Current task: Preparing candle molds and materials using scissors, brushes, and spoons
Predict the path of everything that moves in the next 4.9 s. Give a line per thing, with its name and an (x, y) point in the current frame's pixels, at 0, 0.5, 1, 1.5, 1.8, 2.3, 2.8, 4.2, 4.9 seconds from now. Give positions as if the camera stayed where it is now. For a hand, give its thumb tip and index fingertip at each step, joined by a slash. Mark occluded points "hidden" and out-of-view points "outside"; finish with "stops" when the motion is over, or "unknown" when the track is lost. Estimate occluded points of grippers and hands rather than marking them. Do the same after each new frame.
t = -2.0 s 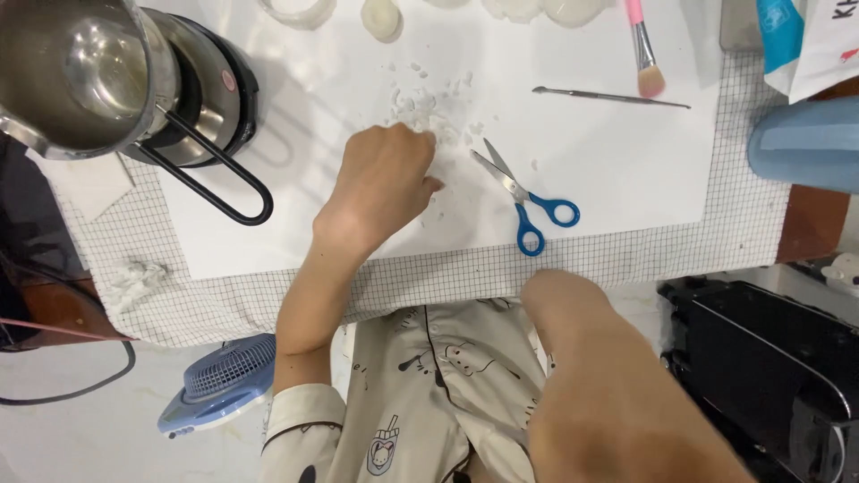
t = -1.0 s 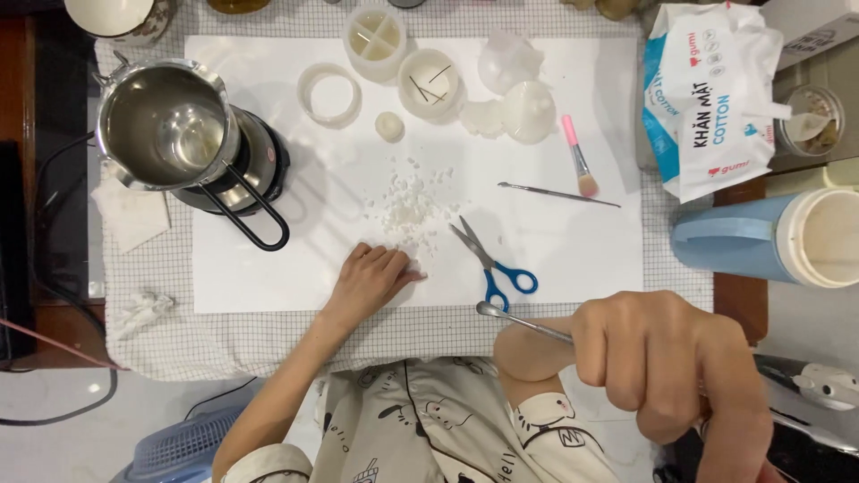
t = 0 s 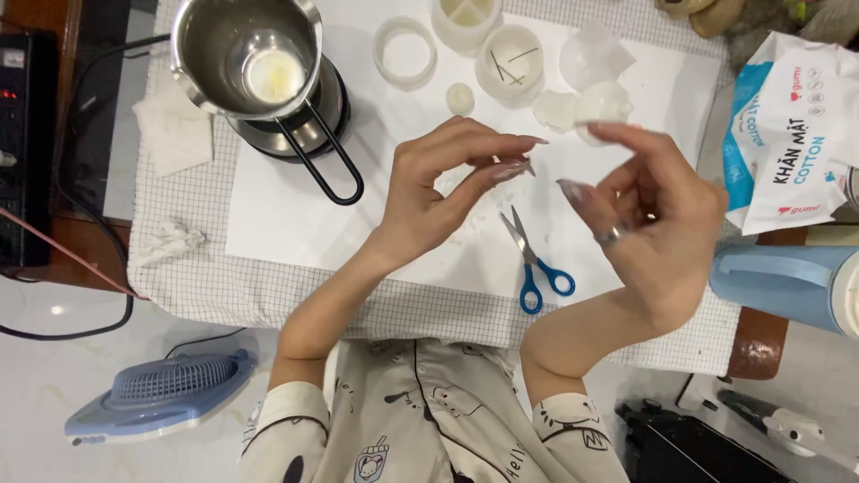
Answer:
double-ended metal spoon scraper: (626, 243) (598, 176) (565, 177) (569, 194) (524, 173) (515, 167) (509, 178) (509, 196) (498, 197)
left hand: (511, 168)/(527, 150) (528, 138)/(535, 110) (508, 130)/(510, 86) (533, 167)/(532, 95) (535, 166)/(508, 163) (510, 160)/(507, 166) (480, 133)/(481, 192) (482, 152)/(488, 203) (482, 149)/(475, 208)
right hand: (611, 214)/(614, 185) (608, 170)/(598, 126) (549, 153)/(550, 109) (545, 168)/(537, 137) (542, 180)/(526, 149) (524, 174)/(511, 148) (511, 179)/(503, 139) (510, 198)/(506, 156) (502, 199)/(495, 165)

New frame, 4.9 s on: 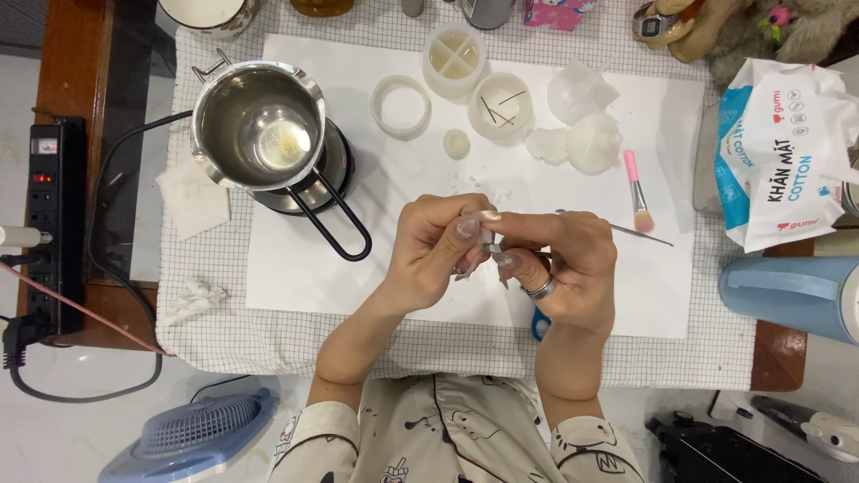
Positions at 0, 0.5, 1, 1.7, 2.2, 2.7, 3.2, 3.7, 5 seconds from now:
double-ended metal spoon scraper: (498, 250) (498, 245) (491, 241) (492, 240) (499, 241) (503, 238) (501, 224) (489, 230) (490, 230)
left hand: (478, 212)/(478, 262) (483, 224)/(476, 269) (465, 207)/(494, 235) (477, 209)/(476, 251) (486, 216)/(474, 259) (487, 219)/(484, 258) (485, 204)/(505, 231) (456, 194)/(477, 235) (462, 204)/(484, 231)
right hand: (502, 250)/(493, 221) (504, 250)/(495, 230) (501, 242)/(490, 212) (503, 243)/(492, 215) (508, 242)/(497, 224) (507, 230)/(496, 225) (512, 213)/(496, 211) (501, 226)/(487, 192) (502, 229)/(485, 209)

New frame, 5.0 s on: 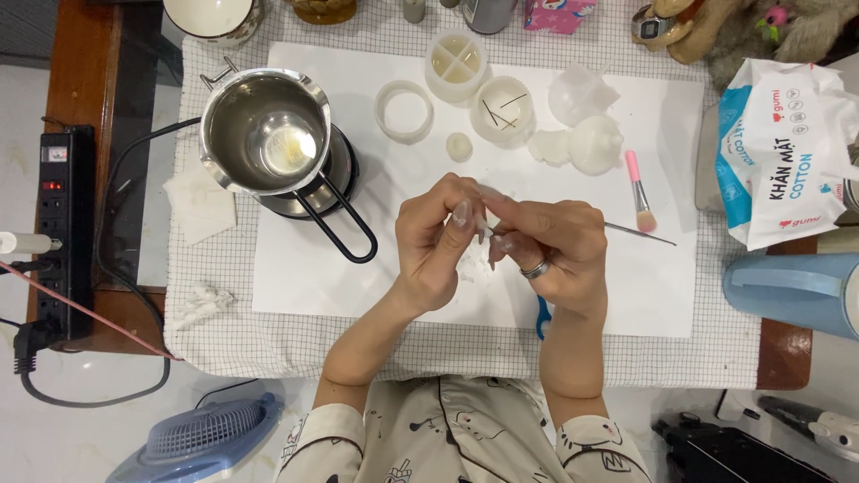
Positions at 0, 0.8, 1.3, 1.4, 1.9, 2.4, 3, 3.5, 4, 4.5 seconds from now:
double-ended metal spoon scraper: (491, 232) (496, 240) (500, 246) (499, 246) (507, 244) (510, 240) (507, 254) (509, 255) (507, 239) (509, 235)
left hand: (464, 206)/(485, 233) (476, 209)/(477, 245) (471, 224)/(488, 249) (477, 224)/(490, 252) (483, 220)/(490, 255) (490, 224)/(515, 240) (492, 229)/(486, 268) (498, 239)/(488, 273) (489, 231)/(488, 266) (493, 239)/(490, 218)
right hand: (503, 230)/(486, 211) (509, 232)/(492, 226) (506, 236)/(491, 225) (505, 240)/(491, 226) (510, 237)/(497, 223) (518, 237)/(503, 221) (519, 247)/(506, 206) (515, 253)/(504, 216) (526, 228)/(503, 224) (534, 227)/(512, 224)

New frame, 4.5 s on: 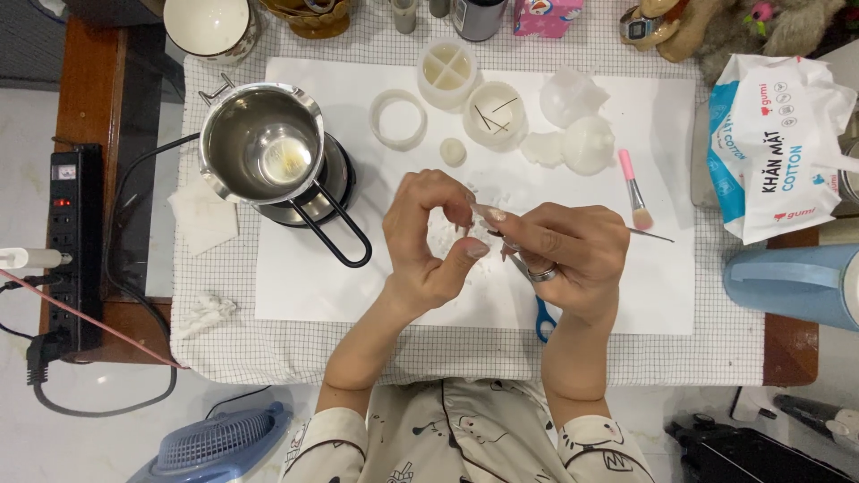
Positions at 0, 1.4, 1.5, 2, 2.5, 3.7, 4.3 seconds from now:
double-ended metal spoon scraper: (497, 235) (517, 256) (516, 255) (512, 235) (585, 231) (585, 230) (567, 237)
left hand: (477, 238)/(476, 218) (518, 265)/(516, 242) (516, 261)/(517, 243) (510, 242)/(509, 235) (496, 202)/(467, 222) (488, 193)/(488, 201) (500, 209)/(498, 210)
right hand: (521, 226)/(498, 223) (524, 256)/(506, 230) (526, 254)/(508, 230) (526, 235)/(507, 219) (571, 246)/(501, 200) (569, 242)/(505, 197) (568, 237)/(514, 190)

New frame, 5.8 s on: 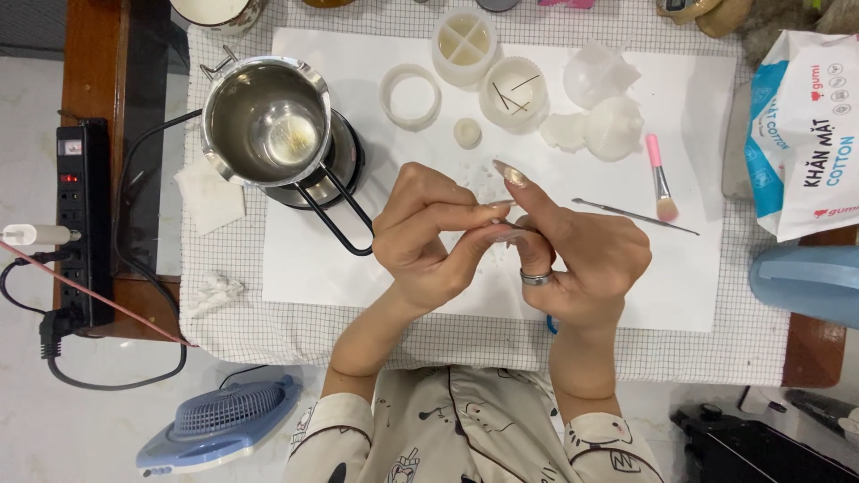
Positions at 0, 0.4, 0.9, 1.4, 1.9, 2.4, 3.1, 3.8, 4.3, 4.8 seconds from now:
double-ended metal spoon scraper: (517, 225) (527, 232) (549, 257) (545, 249) (543, 213) (618, 224) (628, 121) (594, 112) (611, 134) (586, 124)
small translucent white mold piece: (564, 131) (564, 131) (564, 131) (564, 131) (564, 131) (564, 131) (564, 131) (565, 122) (573, 157) (574, 152)
left hand: (510, 221)/(499, 211) (514, 222)/(504, 201) (515, 253)/(517, 238) (512, 243)/(514, 233) (510, 199)/(508, 194) (529, 182)/(524, 193) (490, 207)/(479, 198) (512, 155)/(495, 130) (508, 203)/(484, 213) (482, 96)/(444, 45)
right hand: (523, 217)/(515, 188) (527, 221)/(521, 181) (539, 257)/(511, 219) (536, 251)/(506, 210) (575, 213)/(535, 177) (548, 193)/(555, 172) (595, 137)/(604, 116) (553, 115)/(572, 133) (584, 148)/(593, 143) (586, 126)/(579, 131)

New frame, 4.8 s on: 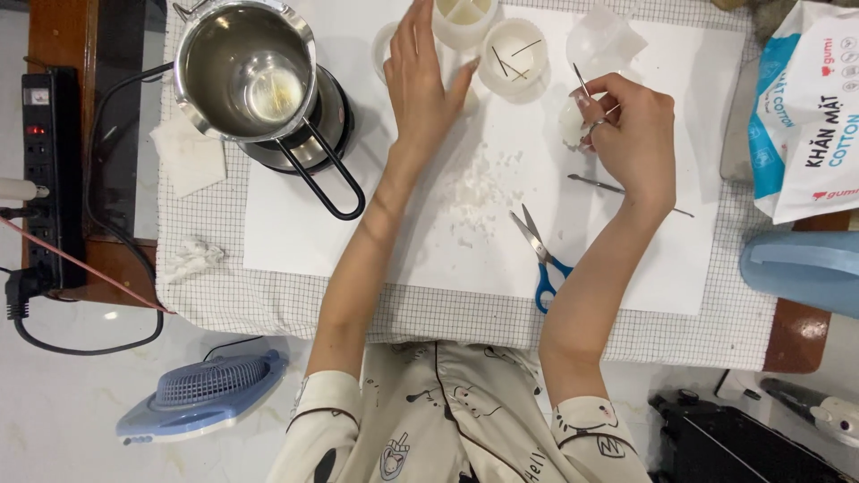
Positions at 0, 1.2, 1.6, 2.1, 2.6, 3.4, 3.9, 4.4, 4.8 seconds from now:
double-ended metal spoon scraper: (588, 97) (587, 94) (586, 92) (597, 91) (625, 98) (609, 244) (617, 268) stops
pink-handled brush: (658, 160) (658, 160) (658, 160) (658, 160) (658, 160) (658, 160) (658, 160) (658, 160) (688, 145)
left hand: (480, 64)/(443, 5) (477, 45)/outside (511, 19)/outside (502, 38)/outside (469, 156)/(478, 146) (441, 244)/(431, 206) (411, 256)/(412, 276) (420, 254)/(425, 246) (434, 260)/(441, 255)
right hand: (587, 100)/(579, 105) (585, 100)/(578, 101) (584, 99)/(578, 100) (594, 95)/(586, 102) (613, 105)/(612, 116) (614, 242)/(620, 230) (552, 293)/(563, 288) (663, 205)/(671, 193) (673, 159)/(678, 148)

